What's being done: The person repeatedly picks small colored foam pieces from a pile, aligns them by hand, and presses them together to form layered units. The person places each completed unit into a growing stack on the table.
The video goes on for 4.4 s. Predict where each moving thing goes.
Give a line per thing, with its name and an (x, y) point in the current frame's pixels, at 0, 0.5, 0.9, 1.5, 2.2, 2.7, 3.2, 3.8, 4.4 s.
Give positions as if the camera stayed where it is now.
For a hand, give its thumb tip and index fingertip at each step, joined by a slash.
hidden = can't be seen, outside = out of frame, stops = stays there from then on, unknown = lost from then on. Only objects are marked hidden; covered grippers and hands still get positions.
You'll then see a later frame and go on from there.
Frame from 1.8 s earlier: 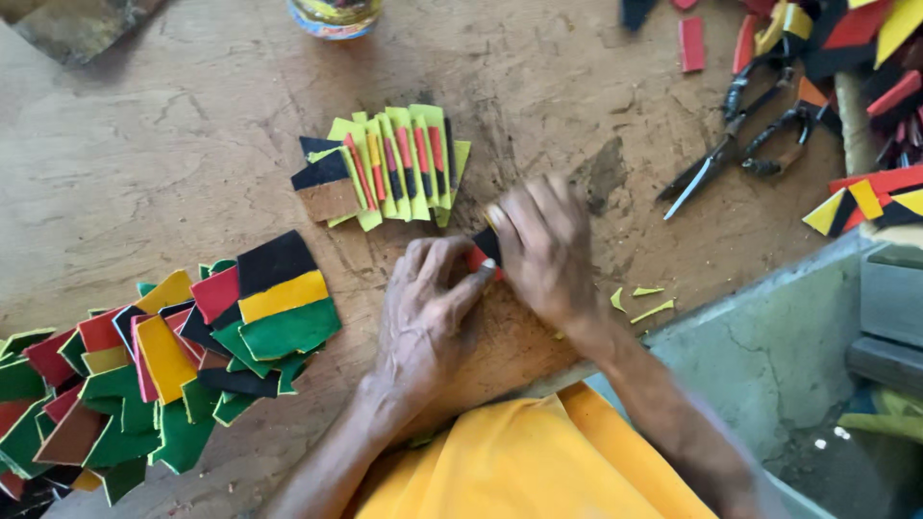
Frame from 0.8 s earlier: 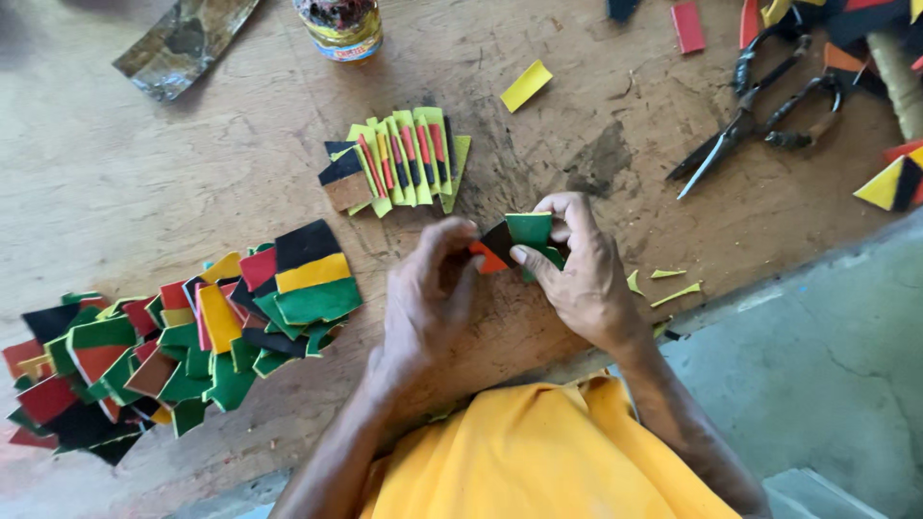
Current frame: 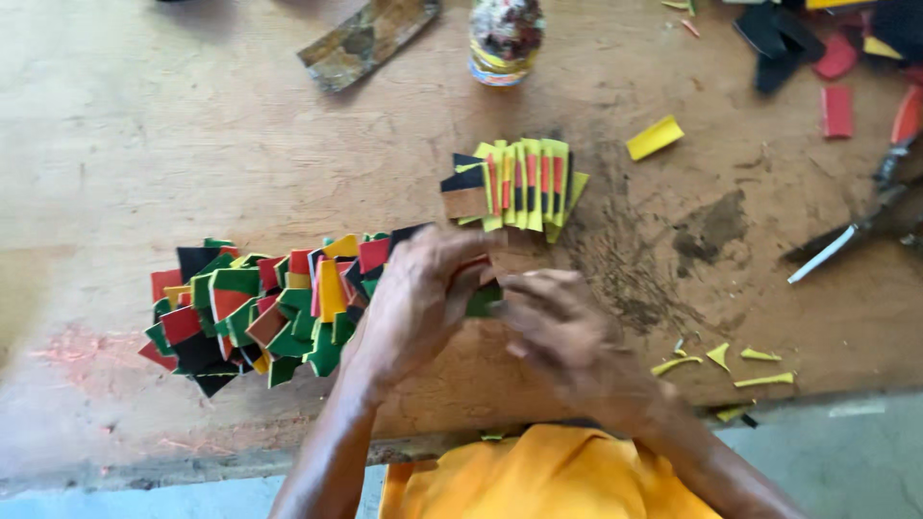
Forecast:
red, black and green foam unit: (482, 293) (442, 273) (413, 259) stops
red and dark brown foam piece: hidden hidden hidden (563, 165) (599, 173) (657, 148) (544, 199) (551, 209) (539, 189)
green triangular foam piece: hidden hidden hidden hidden hidden hidden (561, 181) (571, 212) (602, 204)
left hand: (468, 268)/(492, 240) (462, 248)/(463, 193) (554, 229)/(570, 149) (549, 217)/(572, 148) (550, 212)/(575, 151) (543, 203)/(561, 144) (532, 187)/(555, 163) (534, 211)/(546, 175) (541, 204)/(533, 171)
right hand: (515, 349)/(502, 301) (468, 336)/(463, 289) (577, 252)/(632, 180) (580, 192)/(592, 149) (618, 178)/(626, 140) (682, 151)/(695, 115) (593, 193)/(567, 166) (574, 230)/(574, 183) (609, 210)/(614, 189)

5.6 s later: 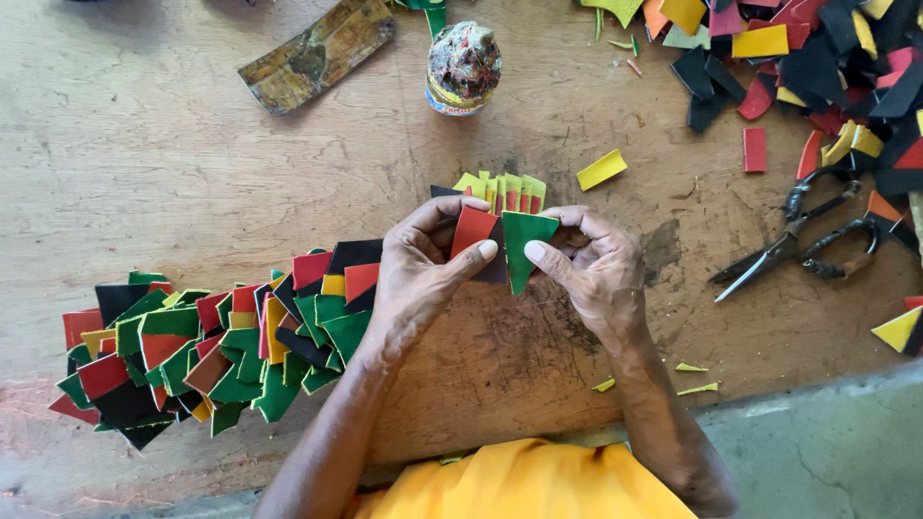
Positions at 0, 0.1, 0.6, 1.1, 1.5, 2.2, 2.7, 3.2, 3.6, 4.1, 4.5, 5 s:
red and dark brown foam piece: (480, 244) (481, 244) (489, 259) (489, 266) (486, 256) (487, 251) (486, 252) (485, 249) (483, 228) stops
green triangular foam piece: (526, 244) (527, 244) (532, 264) (537, 272) (534, 262) (533, 249) (530, 250) (530, 248) (533, 224) stops
left hand: (491, 246)/(482, 206) (491, 245)/(483, 206) (503, 253)/(507, 235) (504, 258)/(509, 252) (503, 251)/(508, 240) (500, 253)/(503, 233) (501, 253)/(503, 234) (503, 245)/(504, 232) (503, 248)/(505, 208) (503, 249)/(504, 208) (505, 251)/(506, 217) (508, 249)/(505, 215)
right hand: (533, 250)/(539, 218) (533, 248)/(539, 217) (529, 252)/(532, 232) (525, 250)/(528, 241) (517, 240)/(519, 233) (530, 250)/(526, 235) (526, 249)/(524, 235) (523, 245)/(524, 229) (535, 258)/(531, 249) (539, 251)/(541, 257) stops

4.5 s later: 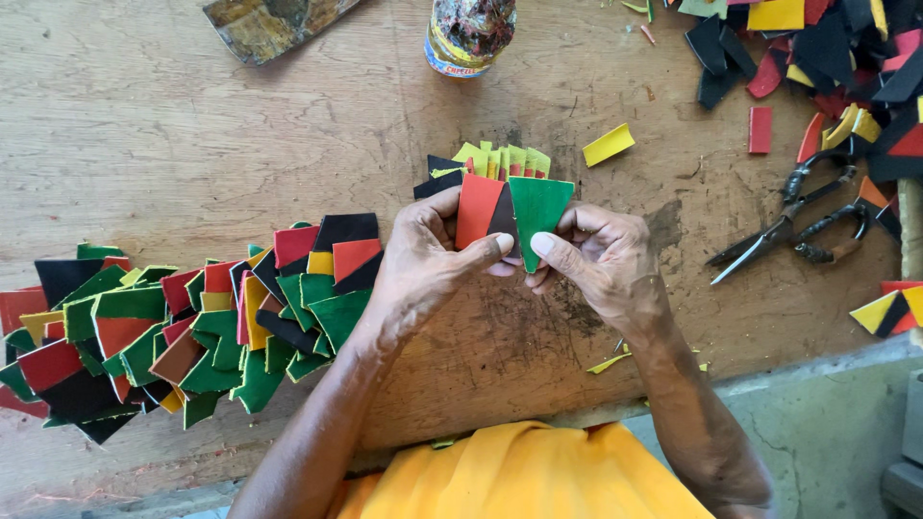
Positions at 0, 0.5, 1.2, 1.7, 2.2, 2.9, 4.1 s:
yellow rectangular foam strip: (609, 144) (609, 144) (609, 144) (609, 144) (609, 144) (609, 144) (619, 161)
red and dark brown foam piece: (486, 215) (486, 214) (487, 206) (486, 202) (497, 198) (503, 223) (550, 268)
green triangular foam piece: (538, 212) (539, 211) (540, 201) (544, 200) (554, 201) (557, 224) (590, 264)
left hand: (508, 241)/(509, 204) (512, 239)/(509, 202) (513, 247)/(504, 199) (517, 245)/(499, 181) (518, 251)/(509, 205) (520, 252)/(518, 209) (540, 299)/(540, 232)
right hand: (541, 241)/(541, 245) (540, 239)/(542, 245) (540, 242)/(541, 230) (535, 238)/(535, 232) (547, 248)/(536, 229) (546, 244)/(534, 220) (609, 145)/(629, 144)

